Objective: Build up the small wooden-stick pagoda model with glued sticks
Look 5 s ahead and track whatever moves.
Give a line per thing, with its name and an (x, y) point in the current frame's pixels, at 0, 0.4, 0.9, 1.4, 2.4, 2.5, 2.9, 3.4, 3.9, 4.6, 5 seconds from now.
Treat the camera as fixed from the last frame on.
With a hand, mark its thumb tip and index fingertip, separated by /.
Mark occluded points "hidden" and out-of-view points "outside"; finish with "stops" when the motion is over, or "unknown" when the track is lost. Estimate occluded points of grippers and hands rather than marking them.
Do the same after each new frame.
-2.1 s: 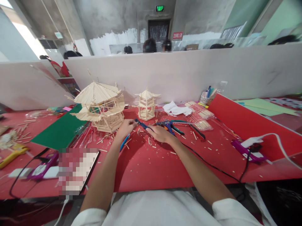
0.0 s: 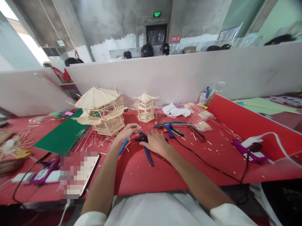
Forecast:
short wooden stick pieces: (140, 129) (143, 129) (144, 128) (144, 127) (146, 124) (146, 124) (145, 125) (145, 125) (145, 126) hidden hidden
left hand: (142, 128)/(140, 131) (144, 130)/(143, 133) (146, 129)/(143, 130) (143, 128)/(145, 129) (140, 125)/(141, 128) (138, 123)/(138, 128) (143, 126)/(147, 124) (144, 125)/(144, 126) (144, 127)/(144, 128) (137, 128)/(136, 131) (137, 129)/(136, 132)
right hand: (141, 141)/(148, 136) (144, 129)/(144, 130) (144, 129)/(145, 130) (145, 129)/(144, 129) (146, 127)/(148, 124) (146, 127)/(148, 124) (146, 128)/(147, 126) (146, 126)/(147, 125) (146, 126)/(146, 127) (143, 140)/(142, 142) (143, 137)/(143, 139)

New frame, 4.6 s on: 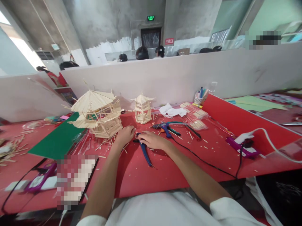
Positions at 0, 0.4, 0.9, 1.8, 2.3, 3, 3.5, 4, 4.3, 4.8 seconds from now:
left hand: (135, 129)/(134, 132) (135, 131)/(134, 133) (134, 131)/(133, 134) (138, 135)/(139, 136) (133, 125)/(134, 125) (127, 113)/(127, 114) (128, 111)/(128, 111) stops
right hand: (141, 141)/(140, 143) (141, 138)/(141, 140) (142, 135)/(142, 137) (144, 133)/(144, 136) (144, 132)/(145, 133) (143, 134)/(144, 135) stops

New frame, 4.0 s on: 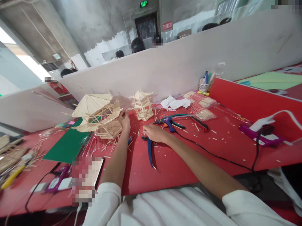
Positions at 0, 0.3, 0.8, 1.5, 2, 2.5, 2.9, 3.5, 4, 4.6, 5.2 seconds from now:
left hand: (127, 110)/(127, 109) (127, 110)/(128, 109) (127, 110)/(128, 109) (125, 112)/(127, 113) (140, 122)/(139, 123) (144, 126)/(145, 125) (142, 124)/(144, 123) (145, 127)/(146, 121) (146, 130)/(146, 125) stops
right hand: (144, 131)/(146, 133) (144, 132)/(146, 133) (144, 131)/(146, 133) (145, 127)/(145, 128) (145, 124)/(145, 123) (145, 125)/(145, 124) (145, 124)/(146, 122) (145, 124)/(147, 121) (146, 128)/(147, 124) stops

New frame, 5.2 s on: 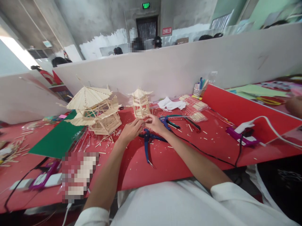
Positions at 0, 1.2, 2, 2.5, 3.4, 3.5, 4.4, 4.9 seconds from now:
short wooden stick pieces: (143, 121) (142, 120) (143, 120) (144, 120) (143, 122) (142, 123) (140, 124) (139, 125)
left hand: (142, 127)/(144, 124) (141, 126)/(142, 121) (126, 135)/(128, 132) (128, 135)/(127, 134) (127, 128)/(129, 128) (134, 126)/(136, 124) (138, 124)/(138, 124) (140, 122)/(138, 123)

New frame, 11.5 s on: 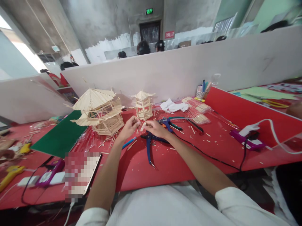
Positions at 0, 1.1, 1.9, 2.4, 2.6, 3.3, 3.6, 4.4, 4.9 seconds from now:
short wooden stick pieces: (143, 126) (144, 122) (142, 125) (142, 127) (142, 128) (142, 127) (144, 127) (145, 132) (144, 127)
left hand: (141, 122)/(138, 123) (142, 123)/(142, 125) (140, 126)/(142, 128) (140, 128)/(140, 129) (138, 130)/(140, 131) (142, 128)/(144, 128) (142, 129)/(142, 131) (144, 134)/(142, 138) (143, 129)/(140, 134)
right hand: (142, 127)/(143, 130) (145, 123)/(145, 125) (143, 126)/(143, 128) (142, 129)/(144, 130) (143, 130)/(145, 130) (142, 128)/(146, 128) (142, 127)/(145, 130) (143, 136)/(147, 139) (143, 130)/(144, 133)

